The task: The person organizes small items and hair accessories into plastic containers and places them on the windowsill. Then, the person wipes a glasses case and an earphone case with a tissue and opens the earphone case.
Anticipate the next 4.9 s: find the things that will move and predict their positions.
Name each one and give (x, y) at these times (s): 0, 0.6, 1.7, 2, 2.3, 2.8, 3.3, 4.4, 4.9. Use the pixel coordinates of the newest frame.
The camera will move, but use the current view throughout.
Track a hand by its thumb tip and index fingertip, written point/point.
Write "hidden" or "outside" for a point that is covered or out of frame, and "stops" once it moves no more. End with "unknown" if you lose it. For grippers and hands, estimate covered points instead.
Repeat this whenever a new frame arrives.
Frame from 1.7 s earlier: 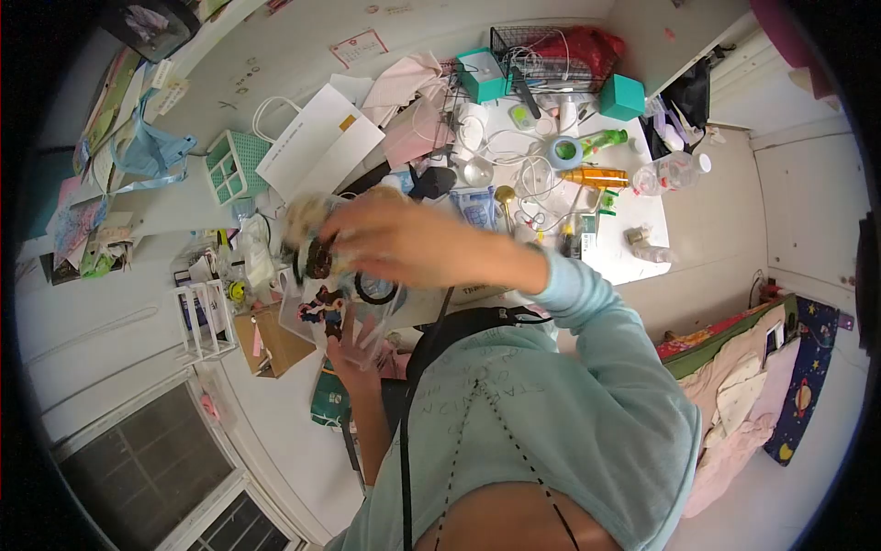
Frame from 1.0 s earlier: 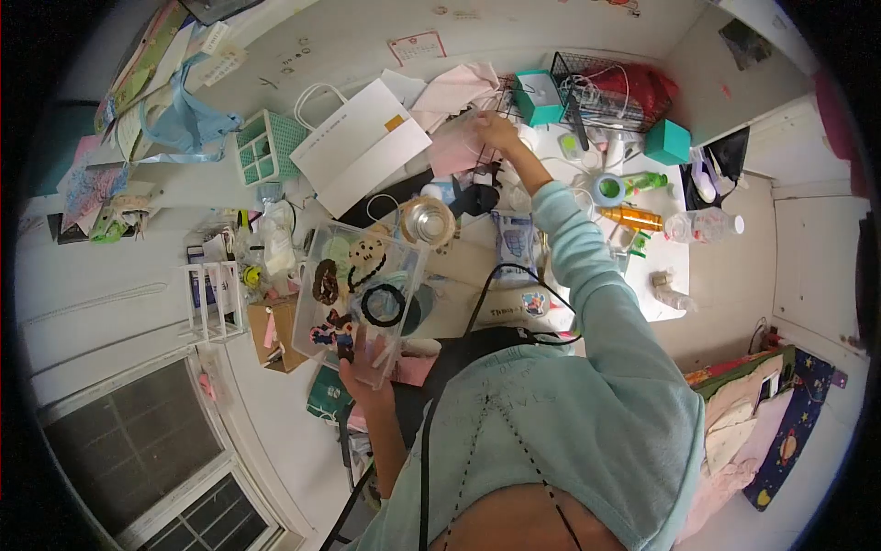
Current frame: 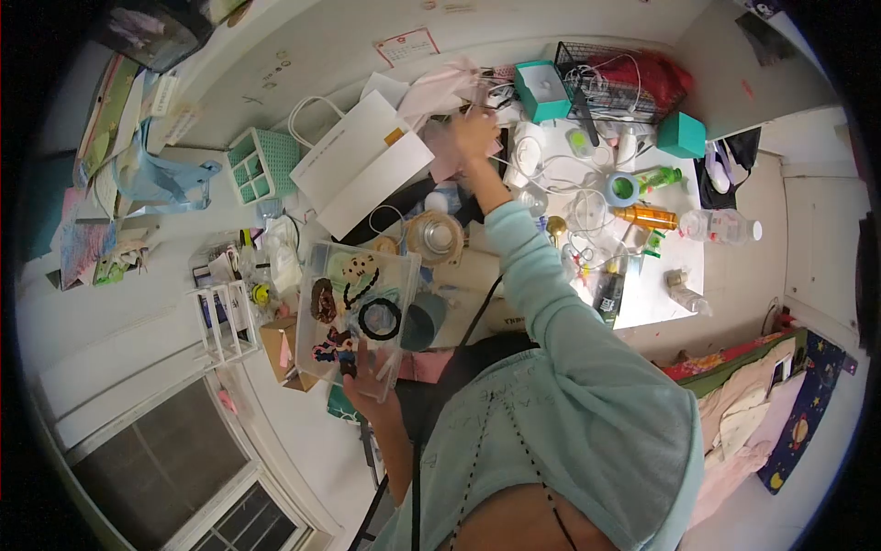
clear plastic container of hair accessories: (355, 314) (352, 312) (351, 313) (352, 313) (348, 317) (343, 322) (340, 328) (339, 319) (351, 313)
black wire grid rack: (485, 110) (421, 132) stops
right hand: (452, 115)/(472, 107) (452, 138)/(457, 132) (473, 143)/(473, 138) (430, 144)/(429, 136) (473, 193)/(471, 177) (547, 134)/(551, 109) (545, 139)/(542, 115) (619, 99)/(609, 104) (664, 54)/(644, 53)

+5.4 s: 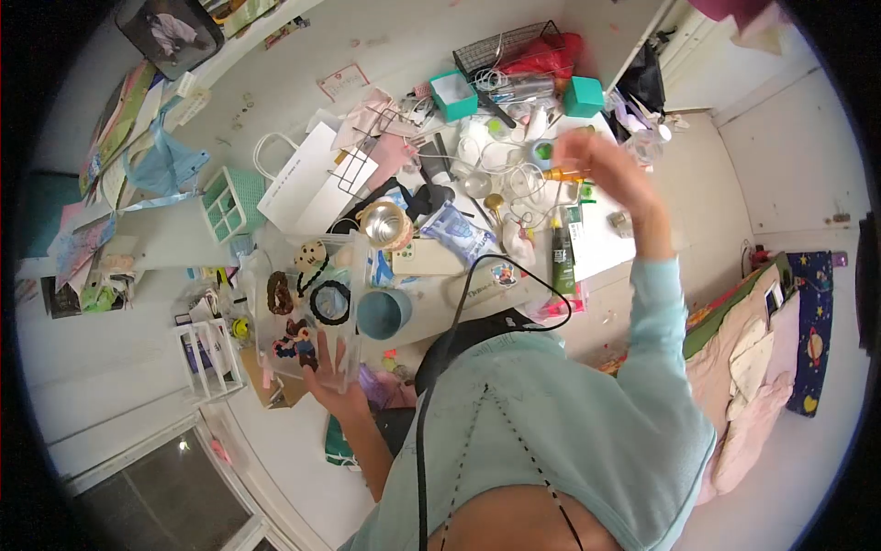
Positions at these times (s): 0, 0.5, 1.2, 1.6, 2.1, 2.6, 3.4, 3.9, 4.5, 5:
clear plastic container of hair accessories: (311, 303) (290, 353) (267, 411) (289, 383) (322, 387) (360, 417) (364, 453) (363, 452) (363, 449) (381, 446)
white desk drawer: hidden hidden (423, 343) (459, 368) (464, 372) (461, 397) stops
small white stick-shaped clip: hidden hidden hidden hidden hidden (379, 456) (398, 482) (397, 480) (398, 478) (408, 475)
left hand: (302, 370)/(306, 341) (277, 416)/(284, 383) (259, 459)/(261, 433) (271, 429)/(279, 405) (298, 428)/(314, 405) (347, 462)/(354, 437) (370, 497)/(369, 471) (370, 496)/(368, 472) (369, 493)/(372, 468) (380, 487)/(381, 464)
right hand: (591, 142)/(559, 142) (495, 357)/(495, 369) (492, 312)/(469, 303) (511, 369)/(488, 361) (525, 385)/(509, 385) (509, 368)/(510, 357) (483, 361)/(476, 353) (459, 375)/(451, 362) (470, 385)/(448, 374) (468, 377)/(453, 366)

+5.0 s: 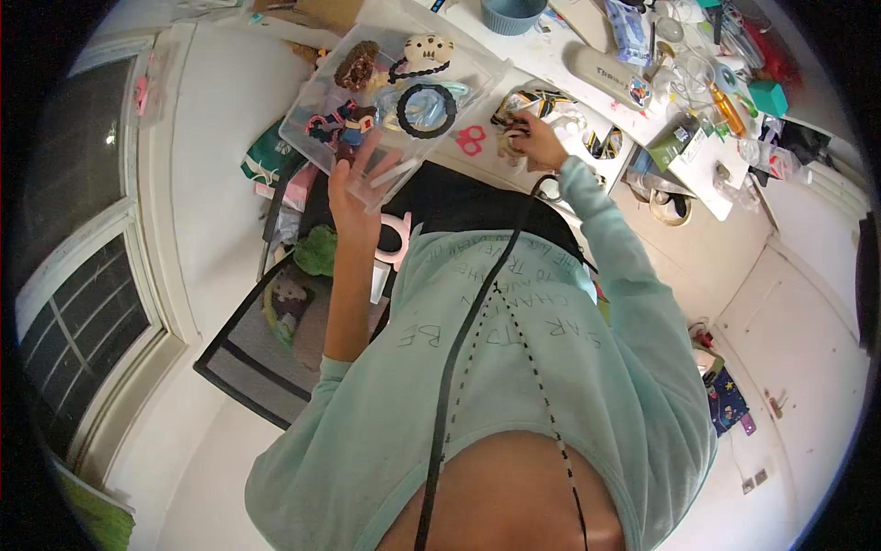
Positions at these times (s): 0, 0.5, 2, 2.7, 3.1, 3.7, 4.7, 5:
clear plastic container of hair accessories: (394, 105) (449, 122) (492, 158) (497, 156) (467, 131) (488, 128) (450, 111) (401, 131)
bunch of brown hair ties: (512, 135) (556, 97) (585, 218) (572, 156) (530, 109) (550, 105) (490, 75) (422, 97)
small white stick-shaped clip: (390, 175) (440, 197) (477, 222) (475, 211) (555, 191) (593, 199) (632, 237) (615, 168)
left hand: (337, 163)/(359, 137) (400, 178)/(406, 147) (445, 204)/(447, 155) (460, 199)/(445, 156) (425, 181)/(419, 148) (434, 174)/(430, 142) (387, 173)/(398, 140) (360, 200)/(368, 168)
right hand: (517, 139)/(513, 117) (521, 93)/(523, 37) (571, 135)/(578, 113) (497, 218)/(496, 201) (567, 197)/(545, 175) (599, 208)/(584, 184) (651, 232)/(640, 234) (637, 153)/(624, 151)

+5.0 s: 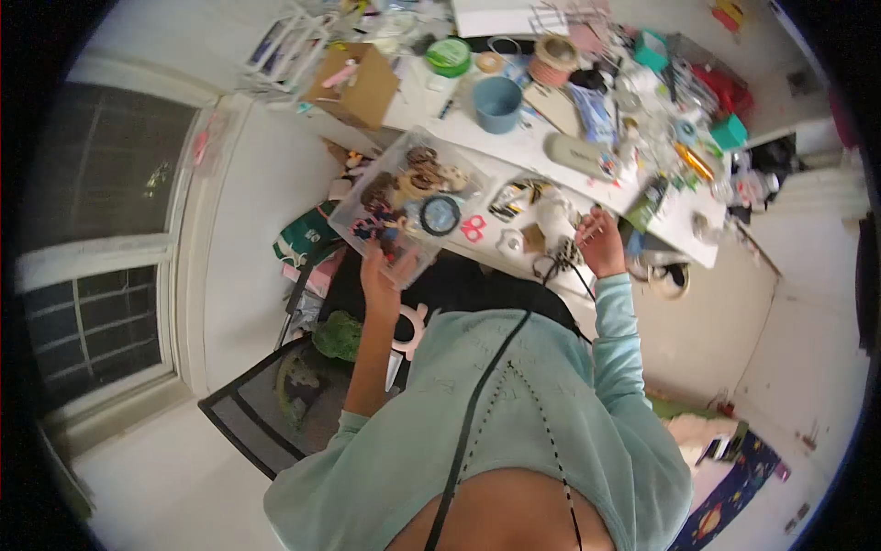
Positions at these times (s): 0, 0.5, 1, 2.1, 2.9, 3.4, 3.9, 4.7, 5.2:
clear plastic container of hair accessories: (410, 202) (368, 223) (386, 195) (362, 198) (394, 191) (440, 196) (406, 209) (405, 207) (421, 210)
bunch of brown hair ties: (423, 168) (366, 189) (392, 164) (365, 162) (406, 158) (467, 163) (421, 170) (418, 167) (442, 176)
small white stick-shaped clip: (589, 229) (349, 74) hidden hidden hidden hidden hidden hidden hidden
small packet of black hairpins: hidden (466, 188) (466, 188) (466, 188) (488, 131) (410, 225) (390, 251) (387, 249) (402, 254)
small tan packet: (533, 238) (533, 238) (533, 238) (533, 238) (533, 238) (533, 238) (533, 238) (530, 241) (545, 179)
left hand: (376, 252)/(385, 232) (345, 273)/(353, 252) (357, 241)/(368, 222) (336, 244)/(345, 226) (364, 232)/(370, 218) (393, 234)/(405, 217) (361, 251)/(372, 238) (355, 245)/(360, 251) (375, 247)/(379, 253)
right hand: (605, 211)/(594, 213) (348, 46)/(345, 56) (580, 186)/(568, 187) (509, 239)/(503, 220) (497, 154)/(499, 124) (431, 249)/(428, 237) (446, 300)/(438, 275) (528, 241)/(528, 236) (540, 195)/(549, 184)

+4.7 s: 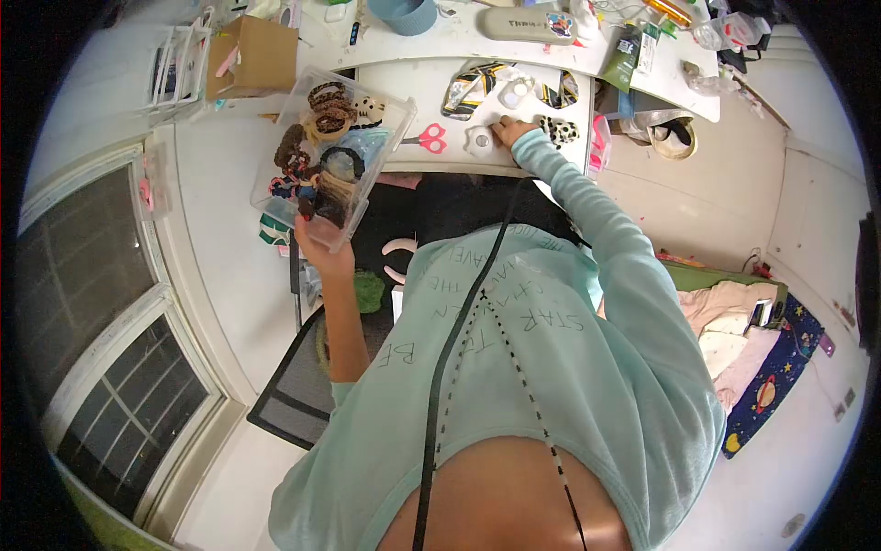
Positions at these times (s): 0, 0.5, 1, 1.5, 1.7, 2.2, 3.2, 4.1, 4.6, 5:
clear plastic container of hair accessories: (333, 154) (351, 149) (372, 173) (344, 156) (351, 151) (347, 157) (342, 159) (360, 166) (361, 169) (374, 168)
bunch of brown hair ties: (329, 107) (359, 104) (393, 111) (345, 109) (356, 102) (350, 109) (343, 113) (375, 118) (377, 118) (390, 112)
small packet of black hairpins: (328, 208) (345, 206) (365, 223) (340, 211) (344, 206) (342, 209) (341, 212) (358, 216) (361, 220) (371, 218)
small tan packet: (500, 132) (476, 60) (336, 139) (314, 140) (322, 133) (317, 138) (312, 143) (339, 144) (342, 148) (356, 140)
thin gray hair tie: (526, 153) (526, 153) (526, 153) (526, 153) (526, 153) (526, 153) (532, 117) (460, 108) (457, 107) (386, 129)
left hand: (297, 218)/(306, 221) (319, 209)/(325, 214) (330, 227)/(333, 206) (309, 220)/(312, 201) (309, 214)/(316, 187) (313, 220)/(313, 201) (313, 220)/(315, 207) (332, 222)/(332, 211) (337, 225)/(332, 208) (345, 223)/(342, 201)
right hand: (496, 133)/(496, 127) (478, 80)/(483, 64) (357, 160)/(350, 150) (562, 117)/(557, 102) (558, 145)/(559, 122) (572, 127)/(557, 112) (537, 111)/(537, 109) (502, 101)/(487, 97) (491, 102)/(476, 96) (414, 130)/(400, 121)

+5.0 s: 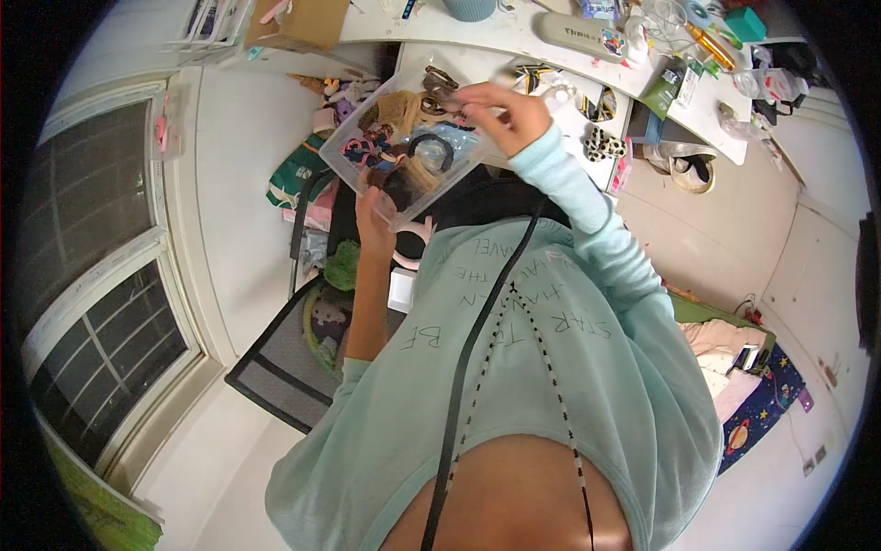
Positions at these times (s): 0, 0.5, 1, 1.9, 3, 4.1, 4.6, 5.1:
clear plastic container of hair accessories: (410, 142) (393, 139) (373, 150) (323, 125) (319, 88) (158, 205) (155, 189) (157, 184)
bunch of brown hair ties: (438, 90) (410, 94) (386, 104) (326, 82) (332, 48) hidden hidden hidden
small packet of black hairpins: (401, 190) (380, 195) (366, 205) (329, 177) hidden hidden hidden hidden
small tan packet: (398, 110) (370, 118) (351, 131) (302, 114) hidden hidden hidden hidden
striped black, white and yellow headband: (534, 80) (534, 80) (515, 85) (522, 85) hidden hidden hidden hidden
left hand: (371, 191)/(370, 169) (351, 197)/(359, 175) (335, 210)/(339, 196) (299, 190)/(306, 182) (311, 155)/(313, 150) (163, 244)/(178, 225) (170, 233)/(168, 201) (183, 179)/(211, 169)
right hand: (472, 108)/(459, 97) (517, 93)/(522, 84) (556, 82)/(584, 67) (574, 117)/(578, 104) (642, 100)/(611, 85) (541, 71)/(516, 58) (510, 66)/(495, 52) (504, 97)/(498, 84)

